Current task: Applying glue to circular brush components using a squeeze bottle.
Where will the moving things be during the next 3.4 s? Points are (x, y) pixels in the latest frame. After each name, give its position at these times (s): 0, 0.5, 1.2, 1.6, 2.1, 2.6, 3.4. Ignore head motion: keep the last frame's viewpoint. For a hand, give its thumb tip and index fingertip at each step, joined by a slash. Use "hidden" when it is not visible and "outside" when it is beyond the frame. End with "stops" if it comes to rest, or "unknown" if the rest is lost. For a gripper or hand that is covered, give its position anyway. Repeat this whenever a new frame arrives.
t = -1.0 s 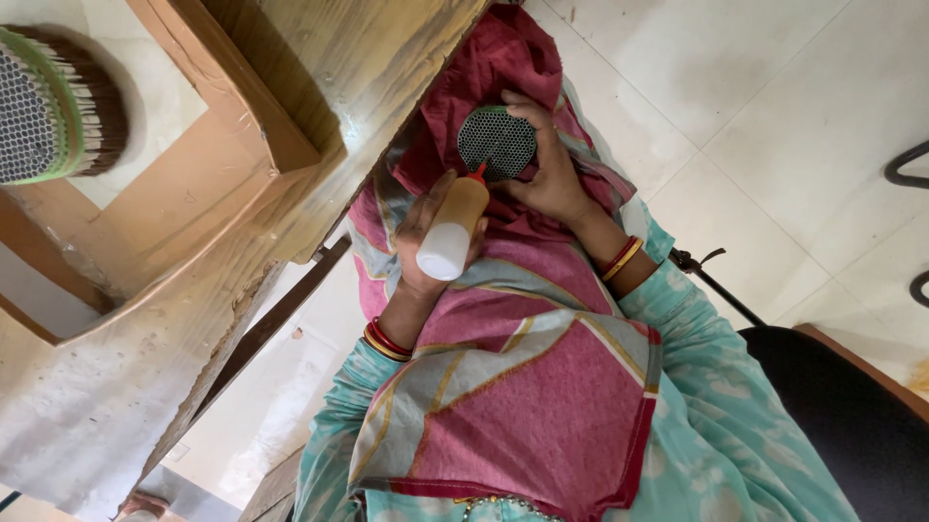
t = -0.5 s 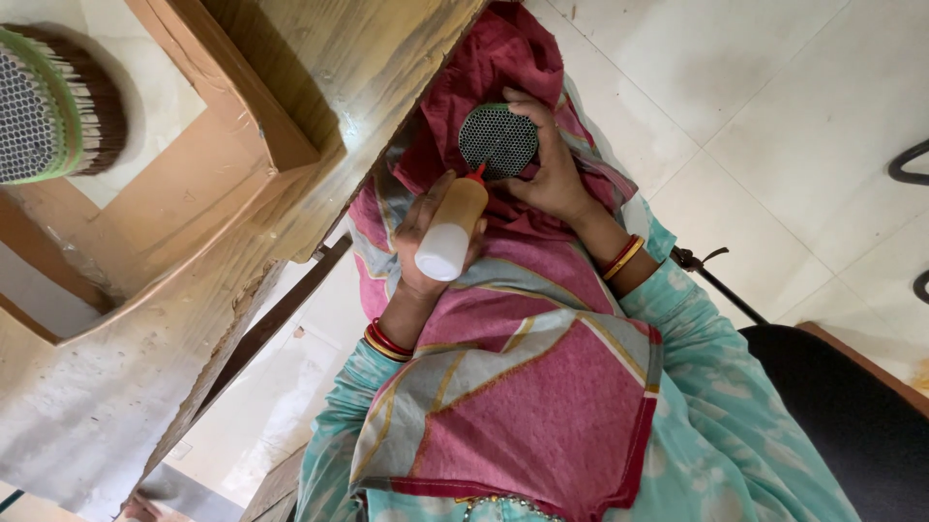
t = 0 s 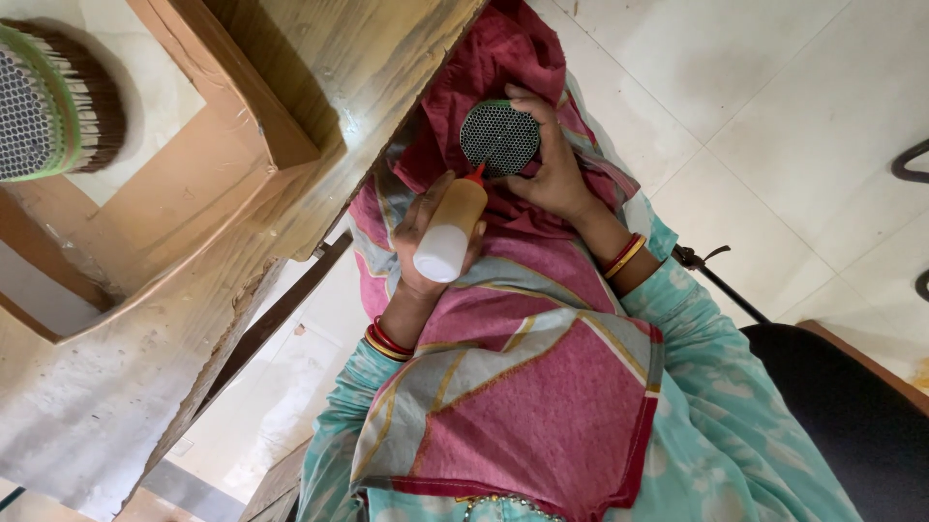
translucent glue squeeze bottle with red nozzle: (451, 228) (450, 231) (448, 228) (447, 231) (449, 231) (403, 227) (448, 261)
round brush bundle with green band: (499, 138) (501, 137) (500, 136) (501, 137) (505, 131) (564, 115) (675, 40)
left hand: (483, 219)/(455, 182) (483, 223)/(452, 180) (479, 218)/(450, 186) (479, 221)/(448, 187) (478, 222)/(447, 187) (408, 234)/(436, 201) (492, 284)/(483, 164)
right hand: (498, 177)/(516, 105) (493, 178)/(516, 102) (492, 178)/(517, 102) (493, 180)/(517, 100) (494, 177)/(521, 95) (525, 169)/(607, 78) (577, 124)/outside

